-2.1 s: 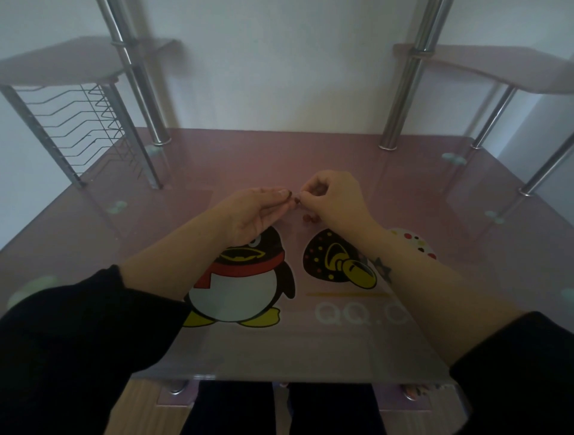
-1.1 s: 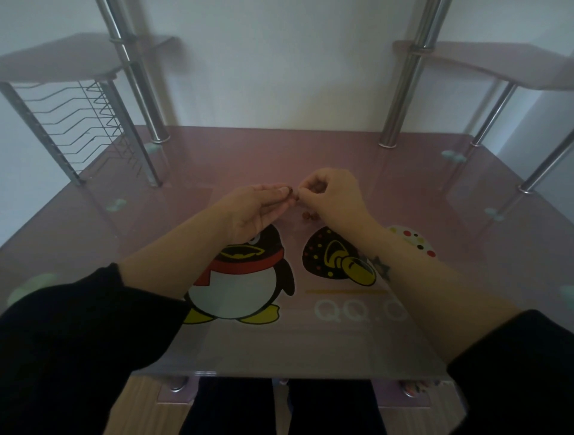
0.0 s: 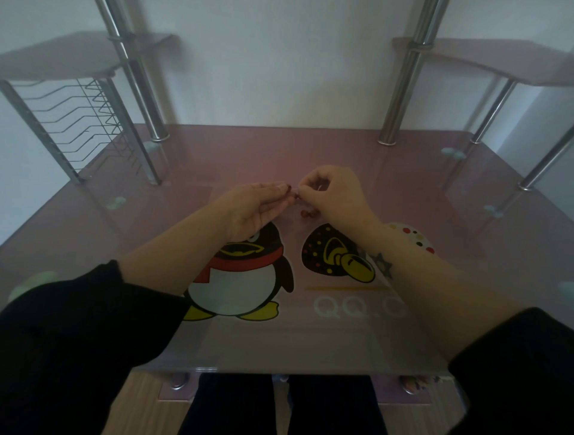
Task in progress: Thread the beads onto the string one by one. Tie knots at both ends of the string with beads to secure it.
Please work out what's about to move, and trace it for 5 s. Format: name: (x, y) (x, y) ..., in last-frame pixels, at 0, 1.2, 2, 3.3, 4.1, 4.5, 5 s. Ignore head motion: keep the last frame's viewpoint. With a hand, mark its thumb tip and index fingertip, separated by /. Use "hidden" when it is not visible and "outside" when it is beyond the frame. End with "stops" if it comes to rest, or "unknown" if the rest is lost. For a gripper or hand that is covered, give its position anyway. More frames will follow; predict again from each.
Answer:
string of red beads: (308, 213) (308, 214) (307, 214) (294, 204) (288, 206) (297, 197) (288, 200)
left hand: (286, 191)/(291, 188) (287, 193)/(291, 190) (290, 193)/(291, 184) (280, 181)/(281, 178) (274, 202)/(267, 210) (282, 167)/(275, 180) (285, 160)/(286, 163)
right hand: (298, 186)/(301, 190) (293, 187)/(293, 189) (294, 191)/(299, 185) (290, 183)/(289, 191) (281, 194)/(279, 193) (296, 169)/(292, 166) (291, 163)/(289, 161)

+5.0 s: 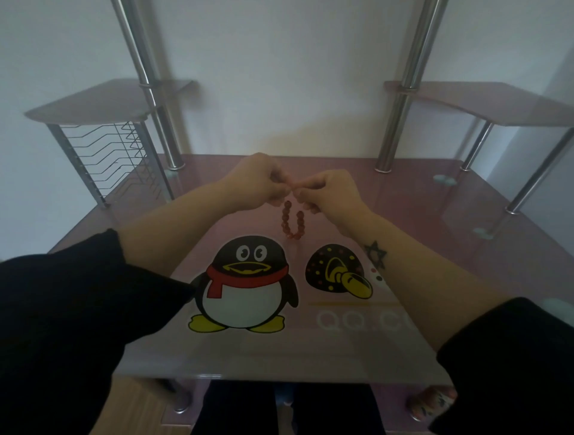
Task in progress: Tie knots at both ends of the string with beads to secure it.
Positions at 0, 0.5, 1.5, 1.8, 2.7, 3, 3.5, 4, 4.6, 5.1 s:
left hand: (290, 188)/(291, 190) (284, 186)/(289, 181) (296, 206)/(294, 207) (292, 204)/(292, 202) (302, 203)/(301, 205) (295, 199)/(295, 201) (294, 197)/(294, 200) (297, 197)/(295, 197) (305, 189)/(302, 190) (297, 192)/(296, 193)
right hand: (296, 190)/(293, 189) (291, 197)/(292, 199) (302, 196)/(301, 196) (308, 191)/(306, 189) (294, 188)/(292, 188) (301, 191)/(299, 191) (301, 194)/(302, 197) (300, 189)/(301, 195) (301, 198)/(292, 202) (303, 193)/(300, 201)

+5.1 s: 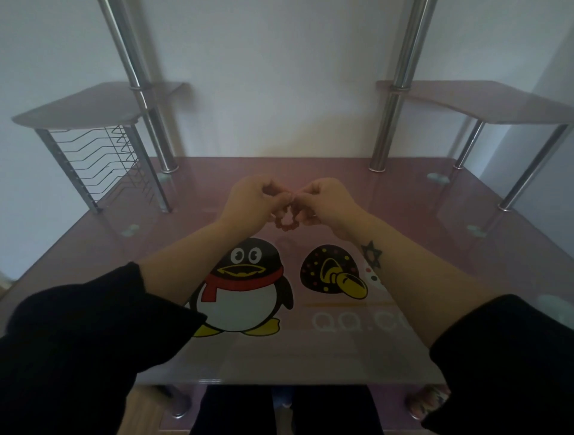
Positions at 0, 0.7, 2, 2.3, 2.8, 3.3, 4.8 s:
left hand: (290, 193)/(290, 195) (286, 201)/(286, 202) (281, 203)/(283, 206) (282, 203)/(285, 204) (284, 200)/(287, 196) (286, 199)/(275, 185) (285, 193)/(281, 189)
right hand: (297, 194)/(294, 202) (298, 192)/(300, 195) (283, 198)/(280, 192) (286, 194)/(286, 194) (288, 198)/(292, 200) (286, 202)/(292, 188) (293, 199)/(282, 211)

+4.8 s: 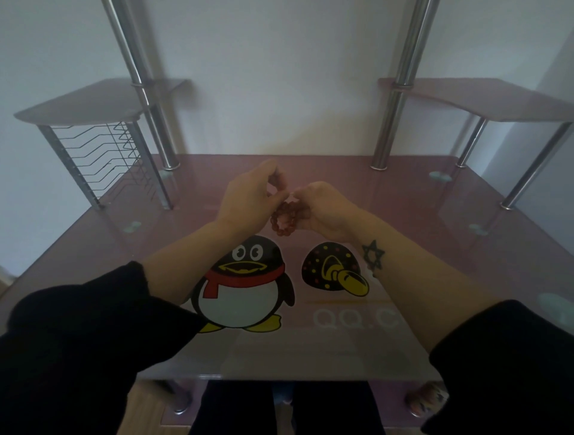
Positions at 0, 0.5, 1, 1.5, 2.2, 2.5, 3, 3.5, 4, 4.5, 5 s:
string of red beads: (286, 219) (287, 214) (287, 214) (290, 220) (294, 215) (293, 211) (296, 215) (294, 214) (297, 208) (301, 212) (300, 214)
left hand: (287, 190)/(282, 186) (276, 190)/(277, 182) (274, 194)/(274, 188) (284, 193)/(281, 184) (289, 213)/(290, 209) (282, 198)/(288, 198) (285, 198)/(288, 198) (289, 213)/(286, 198) (289, 205)/(286, 195) (290, 203)/(294, 202) (299, 209)/(289, 221)
right hand: (295, 196)/(284, 208) (304, 192)/(299, 196) (312, 192)/(313, 194) (284, 210)/(289, 198) (296, 203)/(295, 190) (295, 210)/(292, 202) (292, 204)/(292, 207) (301, 209)/(299, 207) (301, 201)/(301, 204) (310, 201)/(309, 196) (299, 208)/(302, 217)

